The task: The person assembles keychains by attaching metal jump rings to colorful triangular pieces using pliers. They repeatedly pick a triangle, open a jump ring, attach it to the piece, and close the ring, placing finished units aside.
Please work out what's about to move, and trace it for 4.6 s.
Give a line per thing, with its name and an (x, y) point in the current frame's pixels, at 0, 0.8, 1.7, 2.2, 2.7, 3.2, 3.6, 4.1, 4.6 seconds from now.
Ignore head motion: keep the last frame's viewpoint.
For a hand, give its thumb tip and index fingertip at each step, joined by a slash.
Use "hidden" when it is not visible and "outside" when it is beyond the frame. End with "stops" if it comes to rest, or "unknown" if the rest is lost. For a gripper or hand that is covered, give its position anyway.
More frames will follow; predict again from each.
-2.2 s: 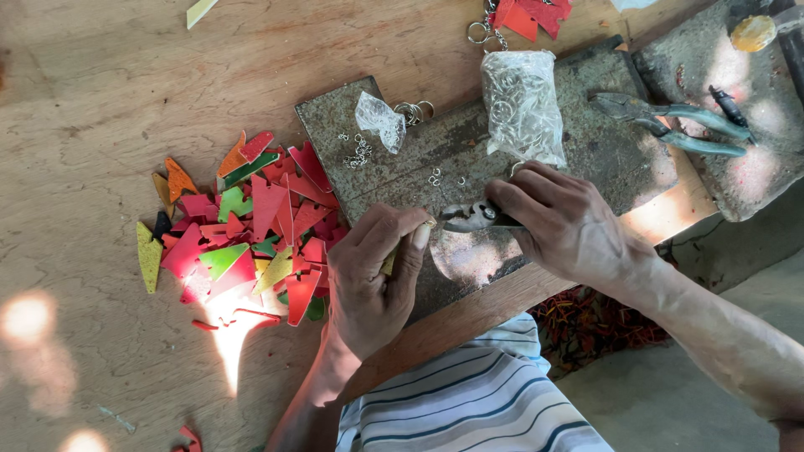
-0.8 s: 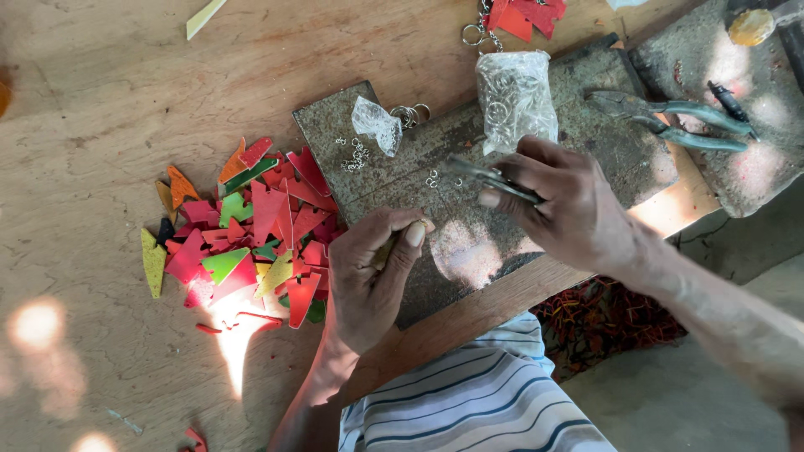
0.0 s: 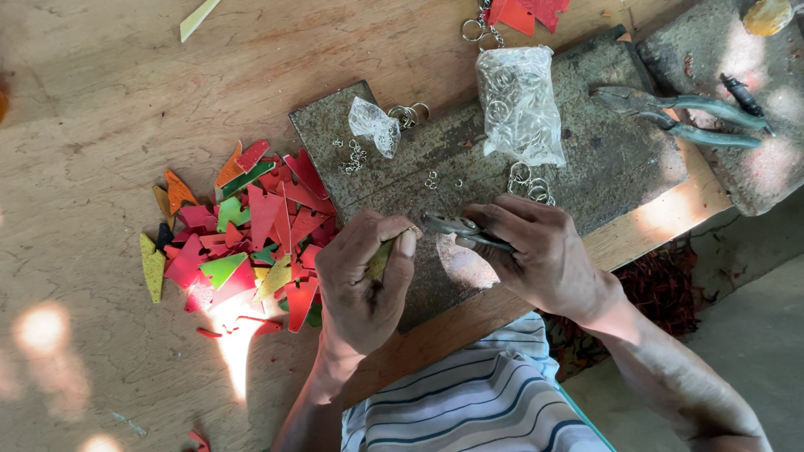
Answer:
dark-handled metal pliers: (467, 231) (467, 231) (466, 225) (483, 234) (474, 233) (451, 207) (460, 205) (460, 195) (469, 240)
yellow triangle keychain: (381, 259) (387, 260) (389, 262) (421, 252) (426, 243) hidden hidden hidden hidden
left hand: (405, 234)/(410, 228) (409, 241)/(412, 227) (412, 242)/(417, 236) (425, 247)/(433, 229) (422, 242)/(430, 218) (443, 261)/(446, 234) (430, 252)/(432, 225) (430, 249)/(430, 224) (433, 265)/(428, 253)
right hand: (474, 238)/(465, 215) (479, 245)/(472, 211) (497, 227)/(484, 199) (446, 269)/(462, 253) (434, 253)/(449, 230) (469, 242)/(469, 240) (448, 247)/(456, 236) (463, 234)/(449, 231) (455, 235)/(446, 214)

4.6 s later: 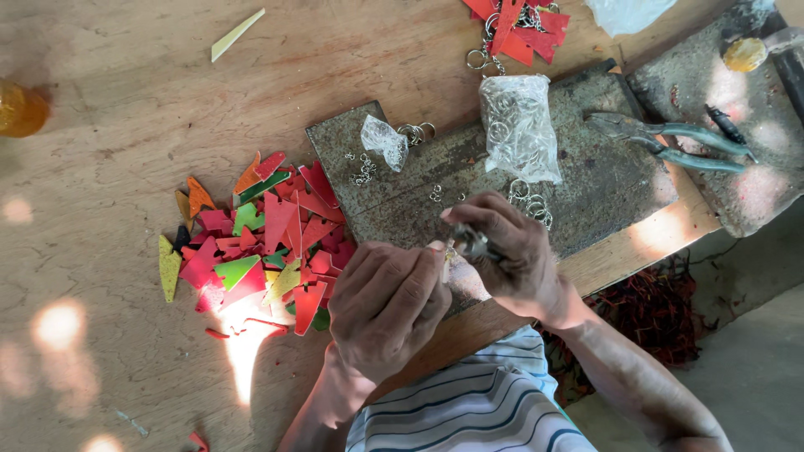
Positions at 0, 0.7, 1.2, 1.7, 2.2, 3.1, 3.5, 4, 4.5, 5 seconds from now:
dark-handled metal pliers: (472, 244) (462, 251) (461, 247) (456, 246) (479, 238) (479, 241) (471, 229) (462, 233) stops
yellow triangle keychain: hidden (450, 259) (455, 264) (453, 262) hidden hidden (427, 231) hidden hidden hidden
left hand: (439, 262)/(435, 248) (441, 269)/(440, 250) (447, 273)/(443, 256) (443, 270)/(437, 254) (410, 264)/(428, 233) (408, 268)/(429, 236) (421, 244)/(421, 211) (419, 234)/(419, 225) (423, 243)/(420, 239) (406, 233)/(408, 229)
right hand: (459, 239)/(450, 219) (441, 236)/(452, 217) (437, 229)/(447, 221) (438, 231)/(443, 221) (488, 260)/(475, 240) (512, 252)/(497, 237) (500, 243)/(487, 225) (485, 245)/(475, 220) (499, 221)/(487, 210) (486, 253)/(492, 225)

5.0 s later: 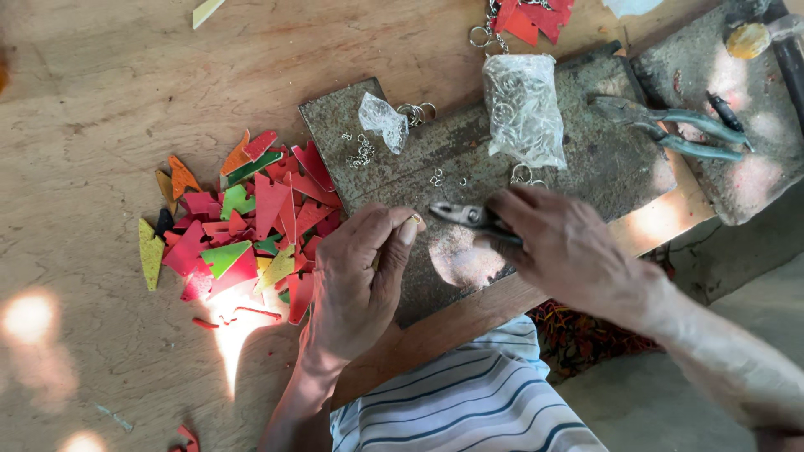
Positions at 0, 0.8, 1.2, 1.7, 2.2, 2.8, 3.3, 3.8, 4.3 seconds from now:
dark-handled metal pliers: (475, 220) (469, 251) stops
yellow triangle keychain: hidden (436, 261) (477, 223) outside outside stops
red triangle piece: (313, 164) (313, 164) (313, 164) (313, 164) (302, 154) (352, 181) (385, 203) (408, 210) (398, 213)
left hand: (413, 222)/(414, 218) (440, 265)/(439, 248) (431, 246)/(427, 214) (417, 247)/(434, 211) (389, 243)/(390, 223) (373, 210)/(343, 185) (391, 212)/(384, 203) (413, 211)/(405, 209) (411, 216)/(410, 191)
right hand: (490, 243)/(497, 215) (417, 275)/(417, 235) (496, 230)/(497, 216) outside (319, 196)/(307, 161) (381, 177)/(370, 166) (463, 199)/(456, 168) (468, 219)/(467, 198) (486, 194)/(471, 181)

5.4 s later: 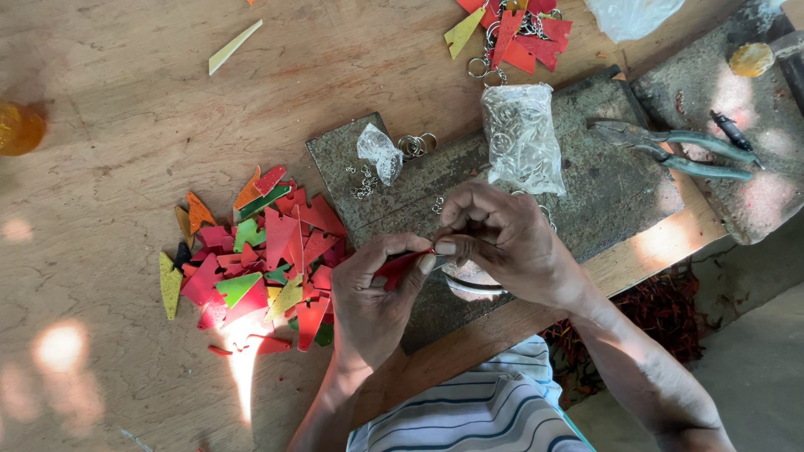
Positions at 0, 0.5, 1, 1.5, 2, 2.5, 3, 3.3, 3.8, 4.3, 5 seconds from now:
red triangle piece: (400, 266) (403, 274) (408, 284) (430, 263) (432, 264) (434, 265) (436, 272) (438, 276) (441, 260) (432, 258) (431, 258)
small metal jump ring: (435, 249) (440, 258) (447, 266) (441, 259) hidden hidden hidden hidden (447, 260) (442, 256) (440, 256)
metal key ring with chain: (516, 202) (516, 202) (516, 202) (516, 202) (516, 202) (516, 202) (516, 202) (515, 201) (495, 226) (448, 247) (444, 245)
left hand: (430, 262)/(425, 245) (434, 270)/(429, 259) (444, 276)/(439, 263) (429, 267)/(437, 247) (427, 262)/(433, 264) (438, 271)/(443, 266) (449, 276)/(457, 271) (462, 268)/(462, 259) (435, 264)/(443, 265) stops
right hand: (441, 248)/(447, 225) (446, 257)/(445, 234) (451, 268)/(455, 257) (449, 260)/(454, 252) (452, 250)/(446, 239) (456, 272)/(457, 257) (488, 248)/(481, 240) (528, 213)/(515, 193) (489, 233)/(495, 223) (462, 237)/(467, 227) (457, 233)/(463, 225)

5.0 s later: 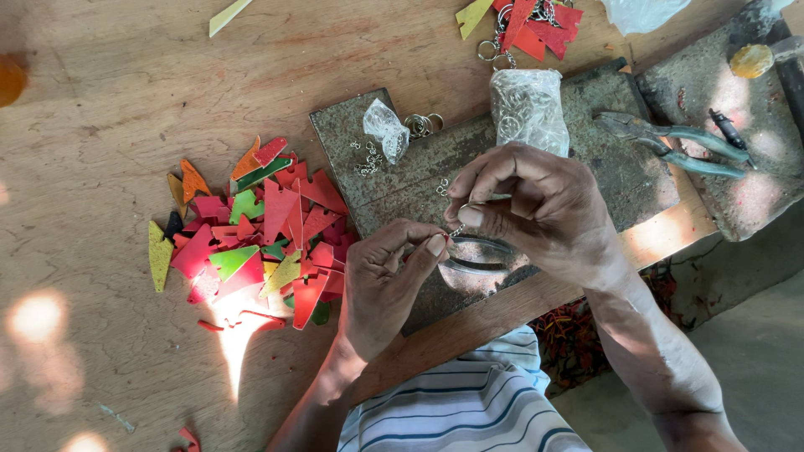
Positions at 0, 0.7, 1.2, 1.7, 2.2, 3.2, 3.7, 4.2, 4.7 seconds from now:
dark-handled metal pliers: (467, 254) (467, 254) (467, 254) (467, 254) (467, 254) (482, 230) (472, 224) (475, 233) (477, 233)
red triangle piece: (442, 239) (441, 237) (441, 241) (441, 244) (408, 260) (400, 263) (406, 271) (416, 290) (418, 292)
small metal jump ring: (450, 237) (446, 236) (443, 233) (440, 231) (438, 229) (423, 224) (431, 231) (444, 248) (446, 247)
metal key ring with chain: (461, 225) (449, 231) (439, 241) hidden hidden hidden hidden hidden hidden
left hand: (437, 243)/(448, 242) (435, 244)/(445, 242) (439, 249)/(432, 217) (436, 253)/(446, 235) (430, 241)/(429, 223) (415, 232)/(418, 220) (422, 244)/(423, 229) (434, 261)/(436, 243) (437, 261)/(439, 242)
right hand: (470, 214)/(478, 206) (458, 234)/(446, 216) (452, 249)/(457, 232) (452, 248)/(446, 230) (463, 266)/(468, 223) (512, 241)/(492, 209) (486, 221)/(474, 186) (455, 221)/(472, 198) (457, 213)/(470, 203)

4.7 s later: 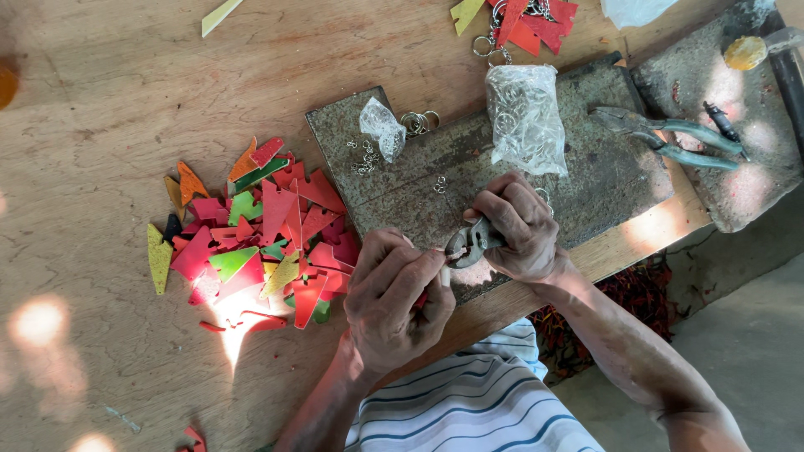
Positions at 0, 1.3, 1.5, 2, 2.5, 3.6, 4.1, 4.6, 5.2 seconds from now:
dark-handled metal pliers: (479, 239) (482, 231) (483, 239) (488, 242) (494, 234) (517, 223) (502, 215) (499, 204) (473, 218)
small metal jump ring: (448, 255) hidden hidden hidden hidden (440, 235) (447, 234) (451, 235) hidden
left hand: (440, 268)/(442, 251) (431, 251)/(438, 228) (431, 247)/(436, 225) (439, 260)/(438, 230) (443, 250)/(445, 227) (432, 241)/(438, 224) (436, 244)/(445, 218) (443, 255)/(451, 222) (459, 275)/(467, 255)
right hand: (458, 216)/(471, 207) (500, 240)/(488, 214) (504, 249)/(489, 224) (513, 254)/(495, 227) (508, 234)/(514, 223) (529, 219)/(501, 209) (458, 250)/(451, 247) (457, 242)/(457, 247) (481, 253)/(475, 250)

